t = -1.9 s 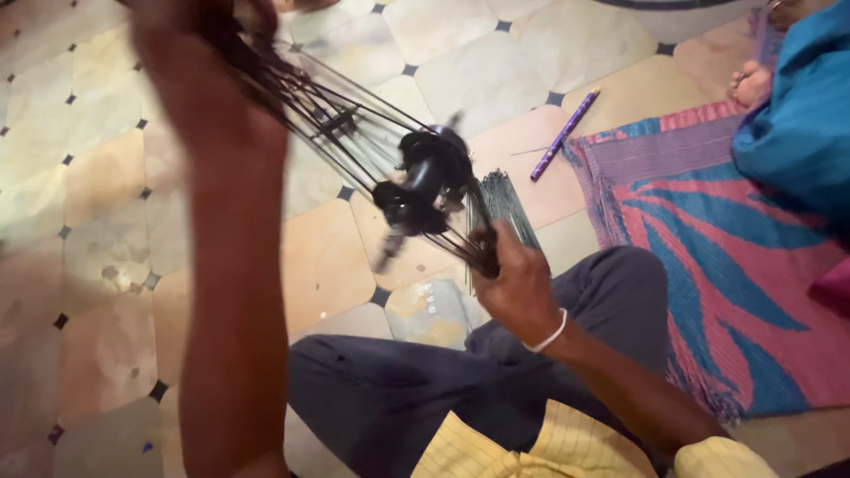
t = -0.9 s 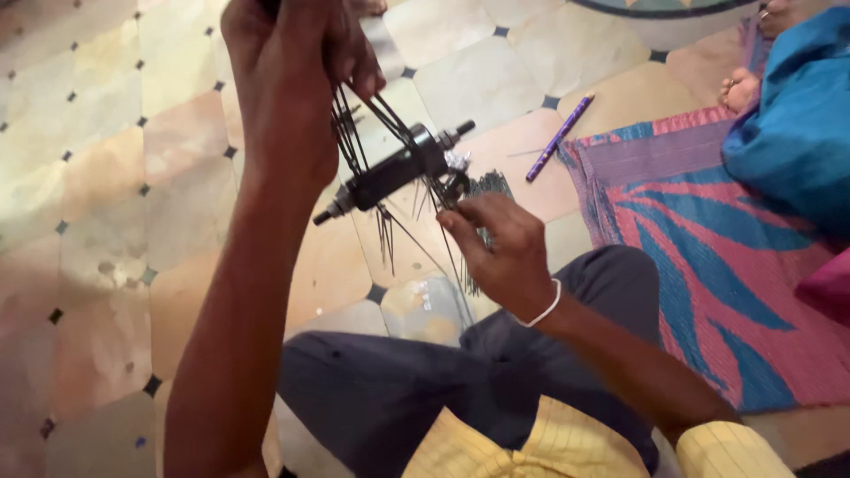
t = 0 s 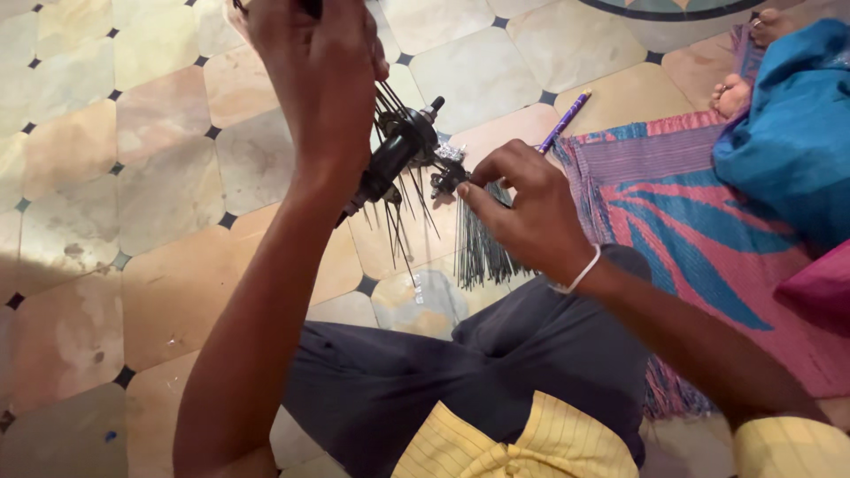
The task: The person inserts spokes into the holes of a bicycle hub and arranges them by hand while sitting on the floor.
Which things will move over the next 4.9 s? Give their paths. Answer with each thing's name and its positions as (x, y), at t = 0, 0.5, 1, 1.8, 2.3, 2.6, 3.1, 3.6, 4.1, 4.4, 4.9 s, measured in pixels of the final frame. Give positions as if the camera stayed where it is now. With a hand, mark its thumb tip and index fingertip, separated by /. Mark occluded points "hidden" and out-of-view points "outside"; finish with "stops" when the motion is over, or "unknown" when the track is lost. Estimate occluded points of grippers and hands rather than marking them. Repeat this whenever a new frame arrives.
black bicycle hub laced with spokes: (394, 154) (401, 168) (376, 163) (427, 178) (414, 173) (401, 160) (393, 146) (384, 153) (459, 208) (497, 210) (412, 215)
left hand: outside/(343, 24) outside/(372, 37) outside/(372, 44) outside/(460, 40) outside/(381, 19) outside/(353, 8) outside/(337, 22) (378, 9)/(382, 69) (497, 83)/(470, 126) (514, 73)/(479, 138) (324, 29)/(325, 81)
right hand: (464, 188)/(476, 182) (438, 190)/(447, 187) (455, 199)/(465, 194) outside (426, 244)/(440, 245) (416, 215)/(427, 212) (421, 215)/(428, 209) (498, 201)/(472, 230) outside/(561, 6) (497, 111)/(461, 105) (461, 254)/(392, 276)

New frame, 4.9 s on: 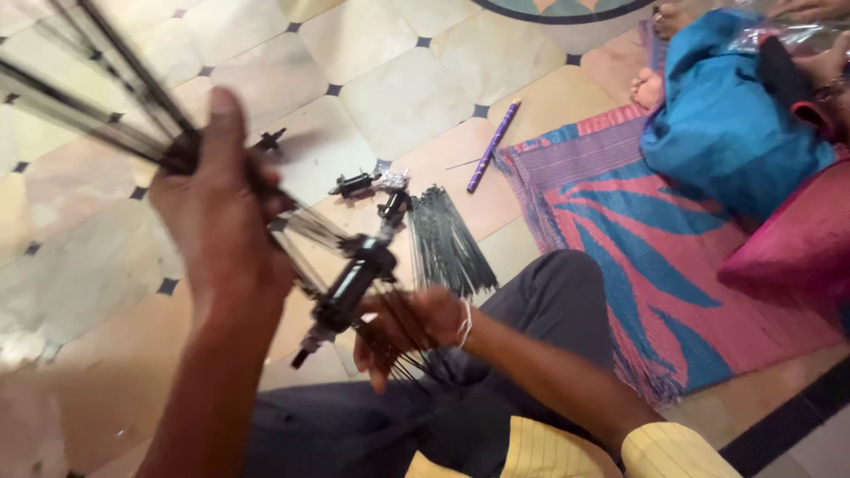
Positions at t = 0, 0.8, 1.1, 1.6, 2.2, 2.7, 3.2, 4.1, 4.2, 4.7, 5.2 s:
black bicycle hub laced with spokes: (352, 285) (229, 385) (184, 418) (206, 396) stops
black bicycle hub with perforated flange: (394, 206) (394, 206) (394, 206) (394, 211) (401, 267) (385, 267) (388, 310) (408, 289) (405, 281) (391, 297) (384, 285)
left hand: (226, 93)/(237, 145) (149, 405)/(161, 410) (85, 447)/(97, 452) (156, 428)/(141, 439) (213, 355)/(196, 358) (431, 280)/(423, 263) (375, 289)/(376, 305) (385, 265)/(405, 280) (382, 264)/(410, 278) (367, 280)/(373, 297) (368, 280)/(367, 283)
right hand: (409, 297)/(341, 328) (332, 367)/(331, 361) (309, 379)/(299, 367) (402, 234)/(407, 215) (402, 312)/(390, 301) (460, 252)/(463, 246) (473, 251)/(486, 250) (423, 253)/(413, 279) (405, 269)/(401, 283) (477, 247)/(495, 242) (493, 233)/(497, 233)

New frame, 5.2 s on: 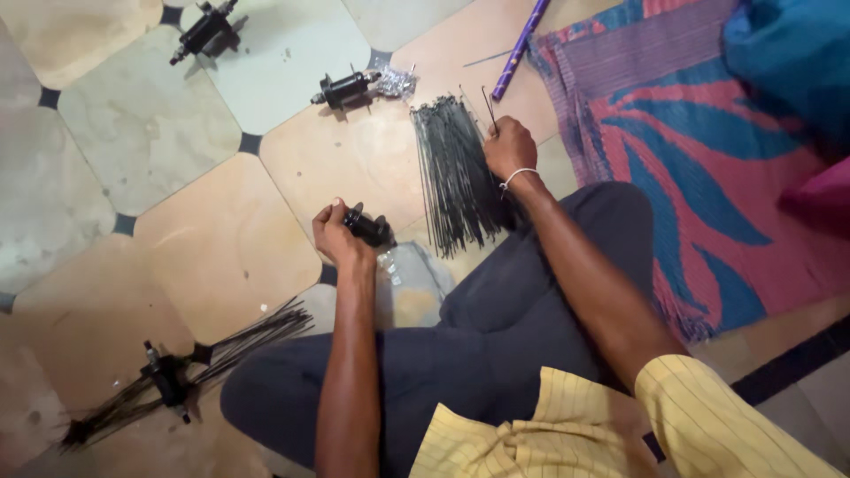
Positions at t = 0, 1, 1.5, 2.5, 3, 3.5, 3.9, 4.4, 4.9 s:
black bicycle hub with perforated flange: (365, 227) (373, 227) (375, 222) (358, 188) (353, 193) (362, 196) (365, 196) (369, 198) (370, 201)
small bunch of black spokes: (495, 130) (491, 150) (558, 88) (509, 84) (380, 60) (355, 119) (361, 112) (379, 106) (344, 112)
left hand: (338, 203)/(336, 206) (349, 192)/(348, 190) (355, 195)/(351, 193) (370, 167)/(349, 148) (370, 173)/(349, 151) (368, 171)/(353, 151) (368, 172)/(357, 152) (373, 177)/(361, 156) (370, 180)/(365, 158)
right hand: (491, 131)/(494, 130) (485, 147)/(492, 139) (555, 90)/(562, 95) (455, 108)/(502, 68) (367, 96)/(364, 59) (301, 76)/(339, 44) (328, 61)/(339, 20) (407, 135)/(389, 119) (303, 63)/(332, 36)

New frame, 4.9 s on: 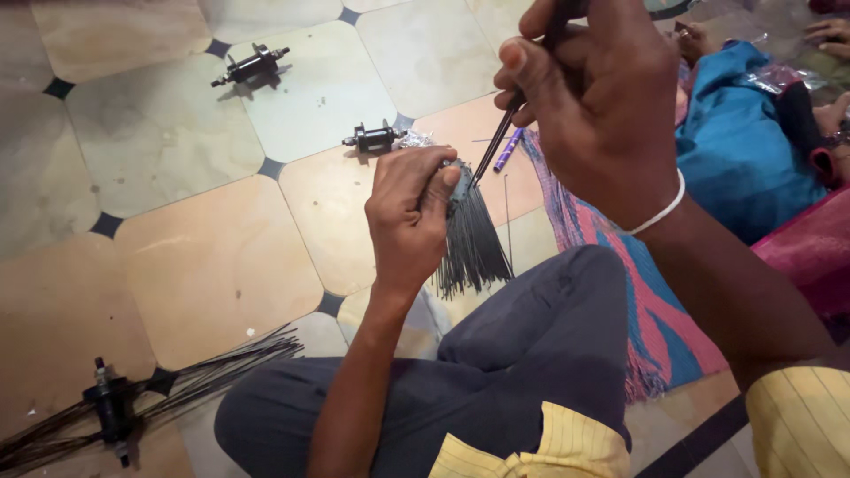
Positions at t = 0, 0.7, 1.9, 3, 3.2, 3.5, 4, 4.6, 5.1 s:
black bicycle hub with perforated flange: (446, 186) (440, 180) (439, 181) (448, 186) (451, 188) (451, 188) (430, 190) (432, 171) (436, 188)
small bunch of black spokes: (525, 82) (528, 77) (540, 79) (509, 91) (501, 82) (499, 85) hidden hidden hidden
small bunch of black spokes: hidden hidden hidden hidden hidden hidden hidden (494, 209) (575, 82)
left hand: (455, 167)/(448, 153) (446, 164)/(441, 150) (449, 164)/(441, 149) (448, 164)/(450, 150) (455, 166)/(455, 152) (454, 167)/(455, 154) (439, 162)/(426, 154) (438, 156)/(427, 144) (443, 165)/(437, 153)
right hand: (518, 46)/(540, 36) (537, 32)/(544, 30) (529, 48)/(543, 43) (502, 50)/(512, 35) (487, 55)/(499, 37) (472, 57)/(484, 42) (513, 177)/(520, 176) (491, 205)/(495, 205) (631, 20)/(612, 30)

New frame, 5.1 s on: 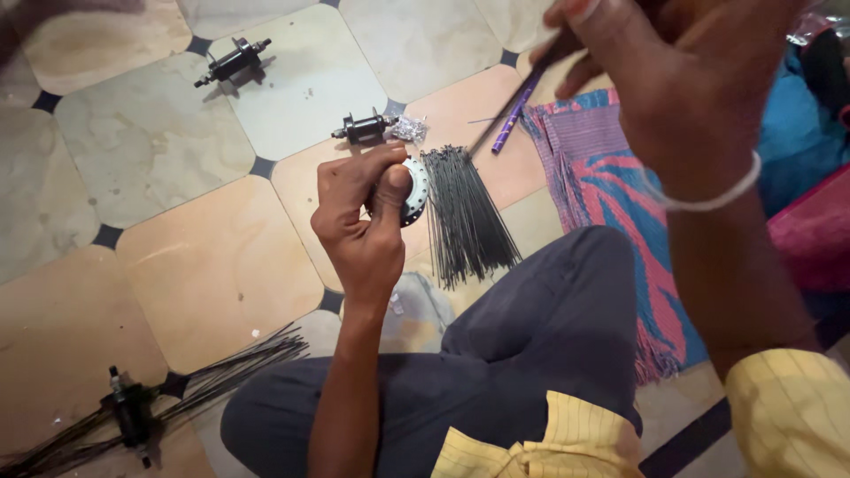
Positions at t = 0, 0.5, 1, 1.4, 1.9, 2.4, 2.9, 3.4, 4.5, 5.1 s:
black bicycle hub with perforated flange: (401, 190) (406, 198) (400, 199) (400, 201) (395, 202) (400, 204) (408, 200) (416, 208) stops
small bunch of black spokes: (539, 69) (485, 103) (498, 106) (515, 102) (529, 106) (537, 100) (523, 112) (478, 110) (477, 126) hidden
left hand: (407, 165)/(401, 152) (421, 178)/(409, 162) (417, 175)/(405, 160) (417, 177)/(406, 162) (410, 174)/(399, 159) (414, 175)/(403, 162) (424, 178)/(413, 162) (429, 181)/(420, 165) (421, 176)/(414, 161) (423, 182)/(415, 166)
right hand: outside/(577, 7) (464, 95)/(504, 43) (499, 79)/(513, 66) (524, 67)/(539, 53) (527, 72)/(543, 74) (574, 50)/(564, 55) (523, 96)/(546, 80) (473, 78)/(488, 58) (510, 74)/(495, 76) (459, 122)/(461, 91)

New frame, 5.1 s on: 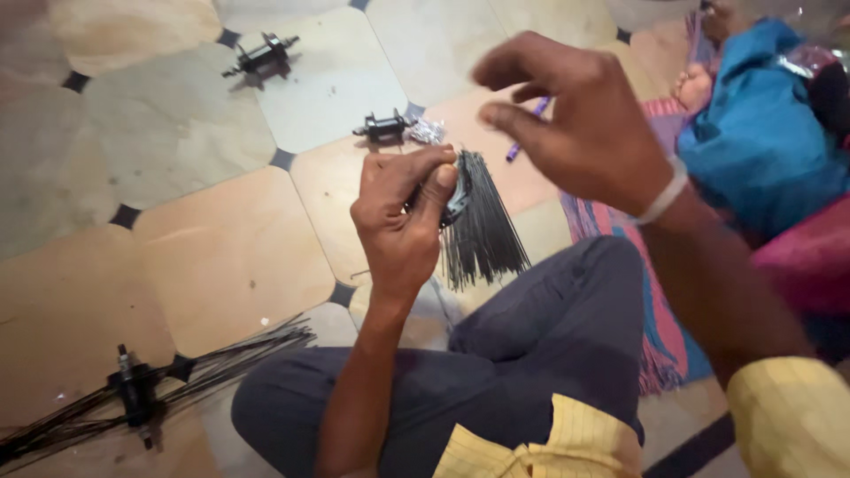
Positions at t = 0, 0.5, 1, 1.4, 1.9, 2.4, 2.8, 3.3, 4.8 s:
black bicycle hub with perforated flange: (445, 193) (418, 170) (408, 177) (426, 191) (434, 195) (434, 199) (431, 193) (427, 200) (396, 194)
small bunch of black spokes: hidden hidden (498, 182) (614, 55) (533, 73) (464, 93) (637, 127) (611, 167) (556, 118)
left hand: (455, 170)/(448, 154) (425, 139)/(412, 126) (431, 154)/(418, 136) (436, 161)/(427, 150) (452, 166)/(443, 156) (452, 169)/(443, 159) (446, 168)/(437, 158) (448, 172)/(437, 164) (401, 162)/(396, 158)
right hand: (493, 113)/(497, 81) (494, 197)/(501, 189) (494, 193)/(502, 194) (639, 38)/(664, 12) (503, 89)/(535, 41) (482, 140)/(477, 111) (549, 159)/(562, 142) (519, 198)/(528, 185) (557, 127)/(560, 117)

